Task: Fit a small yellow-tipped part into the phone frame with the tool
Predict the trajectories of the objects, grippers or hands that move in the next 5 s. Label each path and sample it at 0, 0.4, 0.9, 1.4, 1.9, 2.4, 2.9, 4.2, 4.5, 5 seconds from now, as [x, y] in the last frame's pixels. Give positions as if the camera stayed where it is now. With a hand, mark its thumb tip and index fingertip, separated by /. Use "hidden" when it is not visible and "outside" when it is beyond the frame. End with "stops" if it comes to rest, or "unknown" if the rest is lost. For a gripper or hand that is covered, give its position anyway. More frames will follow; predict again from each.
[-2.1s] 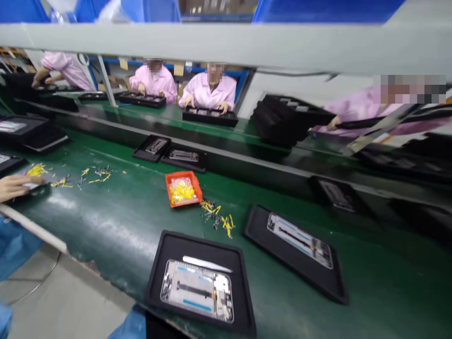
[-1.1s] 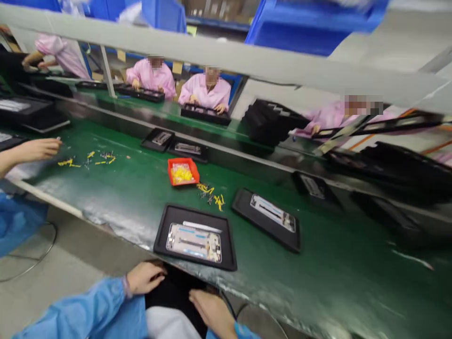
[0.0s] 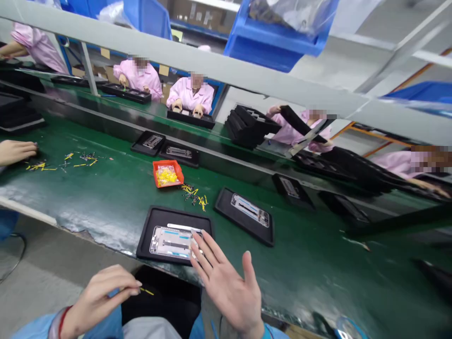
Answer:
small yellow-tipped flex part: [145, 290] [181, 230] [186, 201] [180, 195] [186, 193] [183, 189] [179, 192] [164, 181] [161, 178] [171, 183]
left hand: [137, 288]/[144, 291] [176, 222]/[177, 226] [184, 195]/[185, 198] [176, 194]/[181, 195] [163, 176]/[163, 179] [168, 182]/[173, 181] [174, 190]/[177, 194] [164, 181]/[167, 183] [162, 177]/[162, 182] [173, 182]/[170, 188]
right hand: [247, 247]/[205, 234] [219, 214]/[195, 211] [184, 199]/[183, 206] [183, 196]/[178, 201] [187, 190]/[182, 194] [187, 190]/[182, 189] [184, 191]/[181, 195] [183, 177]/[181, 181] [181, 180]/[178, 177] [198, 232]/[192, 230]

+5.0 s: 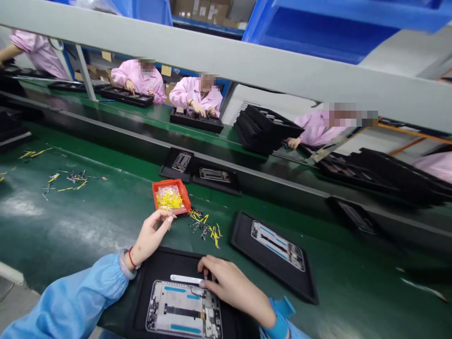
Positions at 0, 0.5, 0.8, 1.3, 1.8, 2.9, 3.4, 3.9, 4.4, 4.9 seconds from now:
silver tweezers: [189, 280] [193, 270] [199, 265] [239, 246] [237, 251] [221, 272] [219, 275] [222, 283] [229, 287] [228, 285]
small yellow-tipped flex part: [172, 216] [181, 232] [180, 235] [195, 256] [197, 259] [197, 284] [197, 285] [198, 288] stops
left hand: [175, 217]/[171, 221] [183, 230]/[180, 233] [183, 235]/[180, 237] [198, 256]/[195, 256] [198, 259]/[196, 258] [192, 282]/[197, 288] [192, 281]/[194, 290] [194, 294]/[195, 299] stops
right hand: [208, 278]/[200, 277] [203, 270]/[200, 271] [205, 265]/[202, 269] [223, 252]/[226, 246] [218, 253]/[227, 251] [204, 285]/[208, 282] [203, 284]/[205, 286] [206, 289]/[204, 289] stops

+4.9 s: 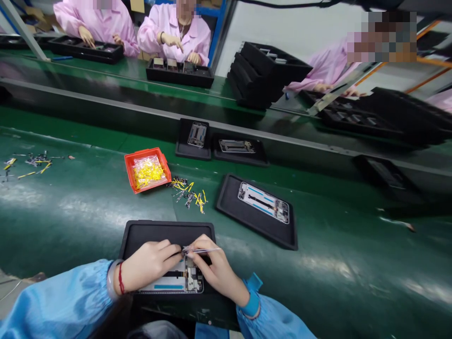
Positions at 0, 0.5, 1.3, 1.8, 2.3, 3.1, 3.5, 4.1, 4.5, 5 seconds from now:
silver tweezers: [203, 250] [217, 249] [207, 248] [203, 258] [209, 249] [201, 252] [202, 254] [199, 252] stops
left hand: [178, 258]/[180, 258] [183, 264]/[181, 260] [184, 268]/[179, 256] [181, 267]/[177, 257] [171, 250]/[175, 252] [171, 257]/[176, 253] [168, 255]/[174, 252] [166, 253]/[172, 251] [167, 251]/[171, 253] [165, 258]/[171, 255]
right hand: [191, 252]/[187, 252] [202, 248]/[200, 247] [193, 250]/[190, 250] [191, 257]/[182, 255] [193, 251]/[191, 246] [186, 253]/[182, 248] [187, 254]/[182, 252] stops

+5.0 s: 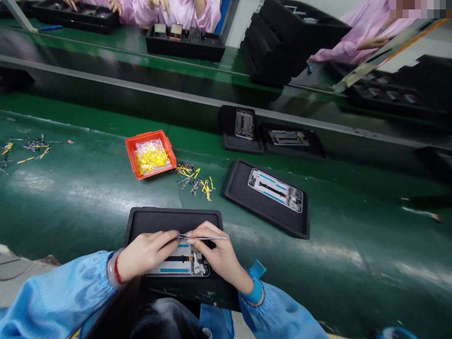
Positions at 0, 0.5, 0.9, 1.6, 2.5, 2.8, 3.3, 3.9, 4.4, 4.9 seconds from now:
silver tweezers: [206, 237] [209, 237] [210, 237] [213, 240] [212, 242] [211, 243] [210, 245] [223, 232] [226, 231] [216, 246]
left hand: [170, 245]/[177, 242] [172, 248]/[176, 243] [172, 247]/[177, 243] [175, 243]/[180, 240] [174, 242]/[179, 240] [174, 243]/[179, 241] [175, 241]/[180, 241] [177, 238]/[179, 236] [169, 239]/[181, 239] [172, 236]/[181, 238]
right hand: [190, 239]/[185, 238] [191, 238]/[188, 239] [192, 238]/[190, 239] [197, 239]/[197, 240] [195, 241]/[194, 245] [195, 242]/[192, 247] [197, 242]/[190, 246] [207, 232]/[210, 233] [209, 232]/[215, 231] [198, 243]/[196, 246]

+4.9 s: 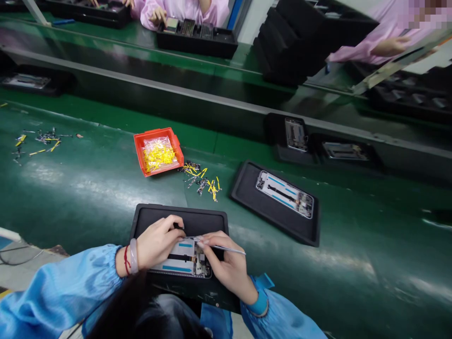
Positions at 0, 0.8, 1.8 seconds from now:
right hand: [203, 243]/[201, 246] [201, 242]/[198, 244] [213, 245]/[207, 243]

